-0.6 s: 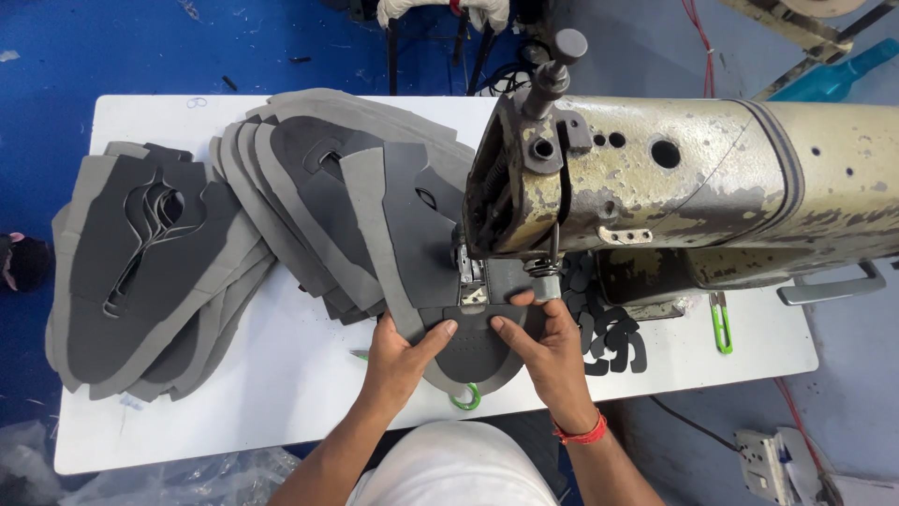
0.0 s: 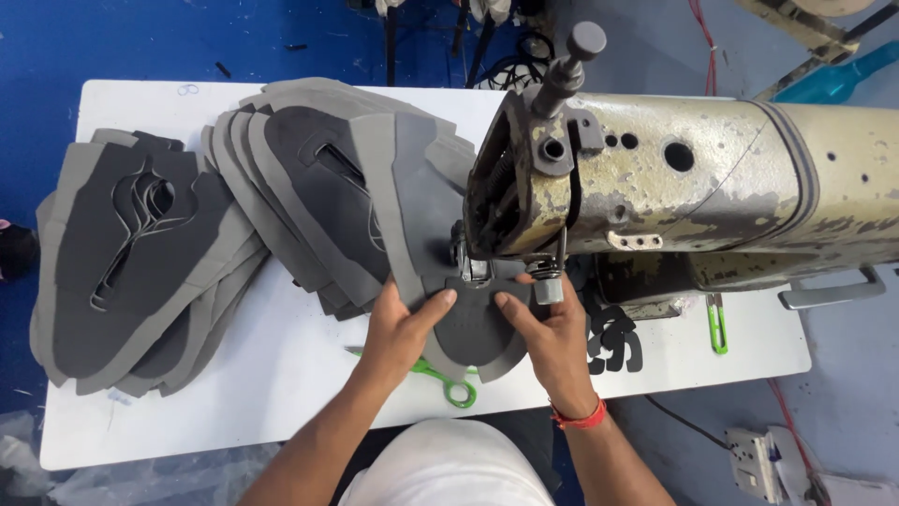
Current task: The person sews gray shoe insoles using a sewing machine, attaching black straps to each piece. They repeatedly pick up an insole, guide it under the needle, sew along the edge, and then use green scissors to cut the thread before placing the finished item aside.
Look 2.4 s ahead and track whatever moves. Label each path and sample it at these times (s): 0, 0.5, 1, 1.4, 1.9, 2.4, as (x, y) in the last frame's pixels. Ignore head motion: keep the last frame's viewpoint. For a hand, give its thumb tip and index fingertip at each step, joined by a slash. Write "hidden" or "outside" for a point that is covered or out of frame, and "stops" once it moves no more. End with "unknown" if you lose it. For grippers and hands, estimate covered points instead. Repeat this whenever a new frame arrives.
gray and black shoe piece: (435, 246) (441, 241) (442, 245) (437, 247) (447, 244) (441, 270)
left hand: (450, 293)/(442, 268) (451, 270)/(444, 242) (452, 274)/(413, 236) (443, 283)/(398, 234) (446, 276)/(396, 217) (461, 244)/(478, 174)
right hand: (501, 299)/(516, 281) (503, 280)/(517, 263) (488, 268)/(496, 255) (484, 285)/(481, 266) (486, 287)/(484, 270) (474, 287)/(485, 277)

